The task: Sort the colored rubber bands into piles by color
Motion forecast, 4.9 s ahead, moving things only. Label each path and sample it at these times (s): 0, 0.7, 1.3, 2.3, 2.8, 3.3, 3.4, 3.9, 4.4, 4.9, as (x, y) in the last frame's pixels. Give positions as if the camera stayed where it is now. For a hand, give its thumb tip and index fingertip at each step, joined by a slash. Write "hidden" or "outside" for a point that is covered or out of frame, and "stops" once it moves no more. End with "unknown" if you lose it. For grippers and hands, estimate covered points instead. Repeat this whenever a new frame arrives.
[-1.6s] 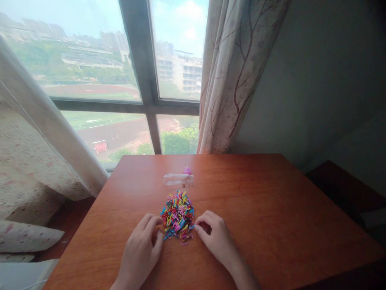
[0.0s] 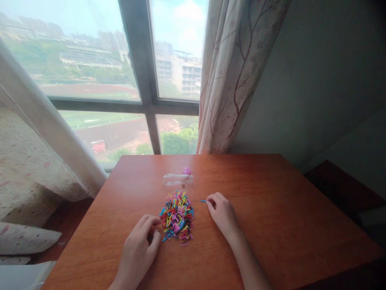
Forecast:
right hand: (210, 201)/(207, 204) (212, 201)/(211, 203) (213, 201)/(211, 205) (205, 220)/(202, 222) (193, 245)/(188, 247) (193, 243)/(189, 249) (192, 244)/(188, 248) (191, 246)/(187, 250) (190, 247)/(186, 251) (195, 243)/(192, 249)

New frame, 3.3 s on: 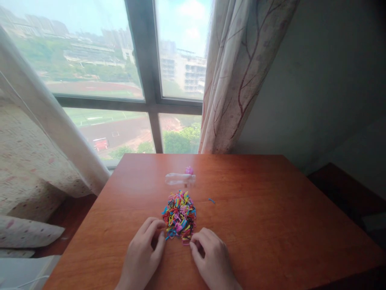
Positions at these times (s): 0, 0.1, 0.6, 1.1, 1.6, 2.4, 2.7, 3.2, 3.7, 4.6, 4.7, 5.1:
pink rubber band: (186, 243) (186, 244) (185, 246) (184, 247) (187, 243) (213, 221) stops
left hand: (163, 231)/(166, 231) (163, 231)/(166, 231) (164, 231)/(167, 231) (163, 231)/(167, 231) (162, 232)/(167, 231) (163, 232)/(167, 232) (163, 232)/(167, 232) (164, 232)/(169, 231) (168, 233)/(170, 232) (167, 233)/(170, 232) (167, 234)/(170, 232) (170, 238)/(174, 232)
right hand: (196, 243)/(192, 249) (195, 244)/(191, 248) (194, 246)/(190, 250) (193, 247)/(189, 251) (197, 243)/(195, 249) (218, 223)/(217, 228) (216, 224)/(213, 228) (192, 230)/(188, 230) (191, 229)/(187, 226) (187, 231)/(184, 232) (186, 232)/(183, 233) (186, 228)/(183, 232)

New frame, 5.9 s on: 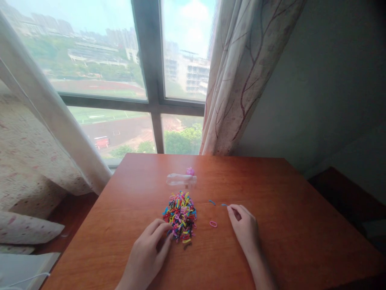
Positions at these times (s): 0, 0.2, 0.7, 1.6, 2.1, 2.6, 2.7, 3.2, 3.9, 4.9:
blue rubber band: (224, 205) (220, 205) (213, 200) stops
yellow rubber band: (186, 241) (186, 241) (186, 241) (186, 241) (189, 242) (187, 241) (188, 241) (188, 240) (207, 230) (230, 225)
left hand: (172, 235)/(175, 232) (171, 234)/(174, 231) (170, 232)/(173, 230) (183, 247)/(187, 247) (184, 248)/(187, 250) (182, 246)/(186, 248) stops
right hand: (229, 207)/(228, 211) (225, 207)/(224, 211) (218, 201)/(217, 205) (197, 244)/(191, 245) (197, 243)/(194, 247) (196, 243)/(193, 247) (197, 243)/(193, 248) (196, 244)/(192, 248) (214, 232)/(212, 239) (218, 200)/(215, 203)

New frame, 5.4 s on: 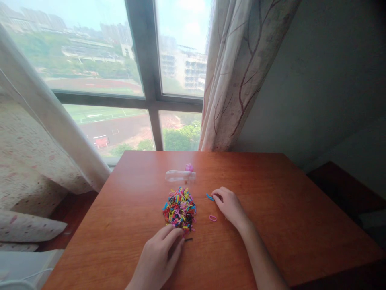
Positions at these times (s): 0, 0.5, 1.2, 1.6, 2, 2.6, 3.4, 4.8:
black rubber band: (188, 239) (188, 239) (200, 226) (224, 200) (224, 196) stops
left hand: (180, 240)/(185, 237) (179, 241)/(184, 241) (169, 244)/(175, 240) (167, 239)/(175, 236) (166, 233)/(171, 230) (169, 234)/(172, 232) (166, 237)/(166, 237) (180, 237)/(185, 238)
right hand: (216, 196)/(211, 198) (206, 229)/(200, 233) (208, 228)/(205, 233) (229, 201)/(227, 204) (230, 198)/(228, 201) (205, 223)/(201, 225) (197, 237)/(192, 240) (192, 238)/(187, 235)

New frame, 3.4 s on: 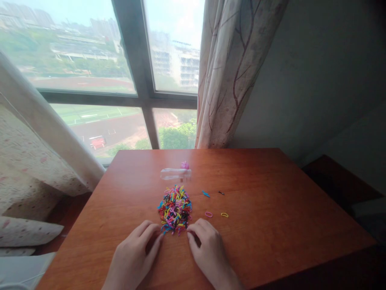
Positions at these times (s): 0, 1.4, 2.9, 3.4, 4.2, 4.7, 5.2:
blue rubber band: hidden (181, 230) (205, 192) stops
orange rubber band: hidden hidden (191, 230) (236, 202) (238, 206) stops
left hand: (161, 236)/(161, 236) (175, 235)/(181, 235) (203, 194)/(201, 197) (184, 231)/(183, 239) (170, 236)/(174, 240) stops
right hand: (193, 234)/(187, 237) (188, 236)/(182, 232) (195, 230)/(188, 231) (239, 205)/(235, 205) (241, 207)/(241, 212) (233, 213)/(232, 213) (227, 208)/(226, 214)

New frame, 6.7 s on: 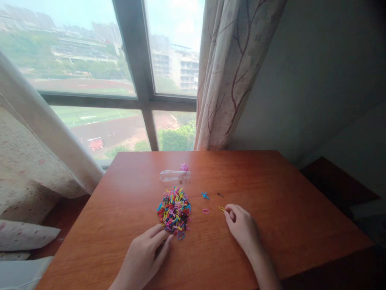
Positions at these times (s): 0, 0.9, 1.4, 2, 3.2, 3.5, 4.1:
blue rubber band: hidden hidden hidden hidden (186, 223) (205, 195) (206, 195)
left hand: (169, 238)/(172, 242) (169, 238)/(173, 241) (166, 234)/(170, 230) (166, 234)/(170, 234) (181, 224)/(184, 227) (199, 194)/(201, 197) (187, 200)/(189, 201)
right hand: (228, 211)/(227, 215) (239, 208)/(239, 211) (223, 210)/(220, 210) (193, 233)/(190, 239) stops

